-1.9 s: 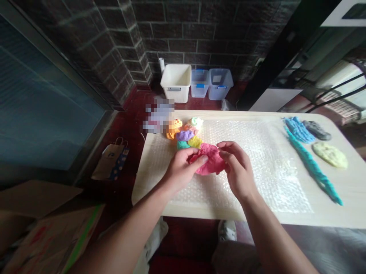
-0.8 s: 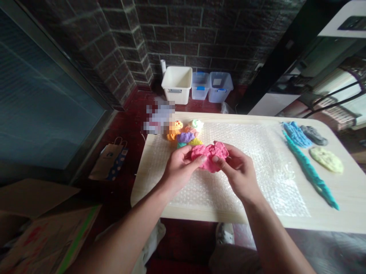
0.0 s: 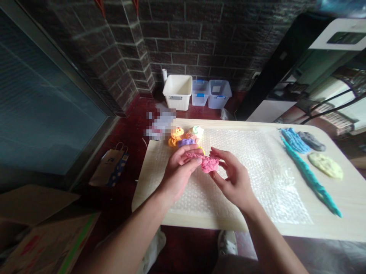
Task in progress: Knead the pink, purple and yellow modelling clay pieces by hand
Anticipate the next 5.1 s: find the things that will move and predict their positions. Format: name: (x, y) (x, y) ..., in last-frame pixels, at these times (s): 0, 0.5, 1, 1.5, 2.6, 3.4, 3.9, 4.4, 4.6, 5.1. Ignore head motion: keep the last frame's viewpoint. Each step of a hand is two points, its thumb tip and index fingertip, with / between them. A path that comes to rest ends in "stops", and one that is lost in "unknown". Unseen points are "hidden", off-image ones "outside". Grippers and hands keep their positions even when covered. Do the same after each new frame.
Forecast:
pink modelling clay: (206, 162) (209, 164) (245, 175) (260, 166) (259, 165) (246, 168) (248, 168) (252, 166) (243, 160) (255, 176)
left hand: (203, 159)/(198, 147) (207, 172)/(205, 142) (257, 192)/(238, 166) (262, 174)/(249, 162) (265, 180)/(250, 169) (263, 180)/(246, 170) (263, 174)/(247, 164) (268, 176)/(250, 170) (261, 171)/(245, 166) (273, 186)/(258, 177)
right hand: (210, 169)/(211, 150) (216, 180)/(216, 151) (263, 175)/(255, 149) (277, 182)/(260, 171) (271, 169)/(260, 158) (264, 179)/(245, 162) (266, 173)/(253, 168) (265, 177)/(255, 164) (256, 183)/(244, 170) (276, 167)/(263, 155)

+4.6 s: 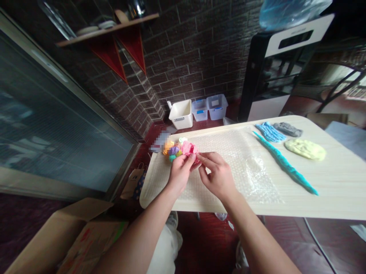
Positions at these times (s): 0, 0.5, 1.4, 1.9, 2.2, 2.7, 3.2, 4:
pink modelling clay: (190, 151) (202, 160) (204, 171) (203, 163) (199, 162) (190, 168) (206, 157) (192, 161)
left hand: (197, 154)/(198, 156) (208, 163)/(210, 162) (205, 162)/(210, 167) (203, 158)/(207, 157) (196, 155)/(205, 153) (187, 148)/(199, 155) (203, 158)/(202, 150) (191, 163)/(194, 153)
right hand: (202, 164)/(191, 157) (215, 152)/(210, 146) (206, 164)/(199, 162) (215, 155)/(208, 152) (207, 161)/(204, 150) (190, 175)/(188, 163) (201, 160)/(204, 151) (208, 159)/(208, 147)

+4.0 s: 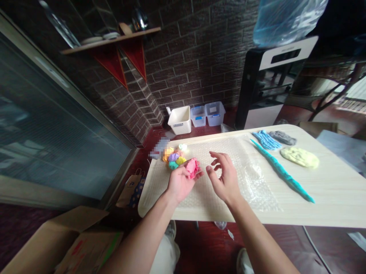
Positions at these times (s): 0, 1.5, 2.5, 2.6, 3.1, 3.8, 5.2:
pink modelling clay: (193, 168) (166, 172) (184, 177) (183, 177) (182, 171) (177, 180) (179, 171)
left hand: (192, 171)/(195, 160) (170, 154)/(169, 170) (186, 158)/(186, 176) (188, 162)/(188, 173) (192, 168)/(197, 168) (189, 165)/(182, 178) (182, 157)/(177, 176)
right hand: (208, 166)/(208, 155) (199, 170)/(200, 169) (196, 172)/(193, 165) (198, 172)/(194, 165) (199, 170)/(196, 167) (197, 171)/(196, 168) (198, 171)/(197, 170)

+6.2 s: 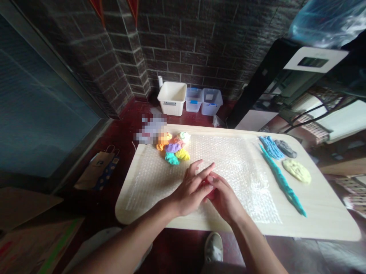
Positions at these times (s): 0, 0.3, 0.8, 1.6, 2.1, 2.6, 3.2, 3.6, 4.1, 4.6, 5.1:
pink modelling clay: (206, 185) (225, 186) (225, 182) (223, 186) (206, 176) (220, 182) (229, 185) (208, 183) (211, 174) (221, 178) (223, 184)
left hand: (214, 186)/(214, 165) (198, 167)/(201, 162) (202, 171)/(202, 165) (212, 180)/(212, 178) (210, 176)/(209, 173) (208, 175)/(210, 177) (208, 180)/(207, 187) (217, 190)/(216, 182) (211, 176)/(217, 181) (208, 179)/(207, 188) (205, 181)/(203, 188)
right hand: (207, 177)/(202, 183) (223, 165)/(218, 185) (212, 172)/(218, 190) (225, 168)/(224, 184) (214, 178)/(207, 168) (204, 177)/(211, 185) (215, 172)/(219, 193) (227, 168)/(209, 167) (215, 170)/(207, 168) (216, 178)/(214, 176) (208, 172)/(223, 192)

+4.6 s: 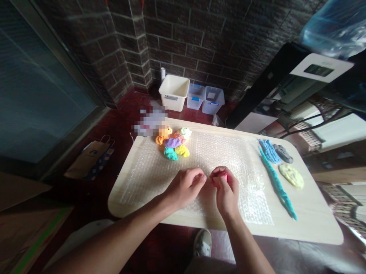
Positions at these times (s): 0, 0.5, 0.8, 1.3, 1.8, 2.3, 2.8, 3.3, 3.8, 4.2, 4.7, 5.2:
pink modelling clay: (220, 177) (222, 184) (221, 183) (216, 182) (203, 170) (192, 168) (190, 178) (192, 179) (200, 183) (198, 186) (197, 191) (198, 179)
left hand: (207, 178)/(205, 186) (204, 179)/(201, 187) (204, 179)/(201, 187) (213, 184)/(211, 184) (209, 170)/(204, 171) (200, 176)/(203, 171) (208, 176)/(190, 187) (210, 182)/(191, 189) (203, 186)/(199, 191) (203, 185)/(197, 192) (204, 190)/(196, 197) (210, 187)/(201, 163)
right hand: (214, 177)/(213, 175) (208, 171)/(221, 191) (208, 172)/(218, 191) (225, 167)/(215, 179) (214, 170)/(206, 169) (197, 179)/(197, 171) (210, 173)/(205, 173) (216, 173)/(208, 172) (197, 182)/(194, 168) (206, 178)/(194, 169) (197, 186)/(190, 175) (204, 179)/(199, 176)

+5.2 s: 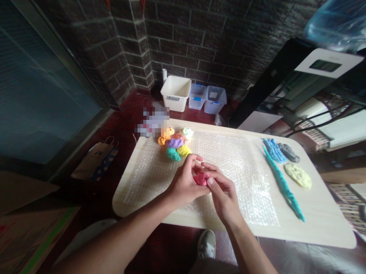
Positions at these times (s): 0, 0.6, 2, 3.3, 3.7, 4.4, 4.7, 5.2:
pink modelling clay: (201, 179) (198, 182) (200, 186) (200, 184) (201, 190) (192, 195) (189, 168) (174, 159)
left hand: (213, 187)/(204, 164) (207, 186)/(198, 194) (204, 186)/(204, 193) (205, 186)/(209, 184) (200, 186)/(202, 188) (201, 195)/(190, 200) (199, 178)/(194, 171) (182, 154)/(178, 150)
right hand: (207, 179)/(202, 176) (202, 182)/(203, 182) (203, 184)/(202, 185) (202, 183)/(201, 181) (202, 181)/(205, 182) (186, 183)/(190, 176) (189, 165)/(186, 155) (165, 158)/(166, 144)

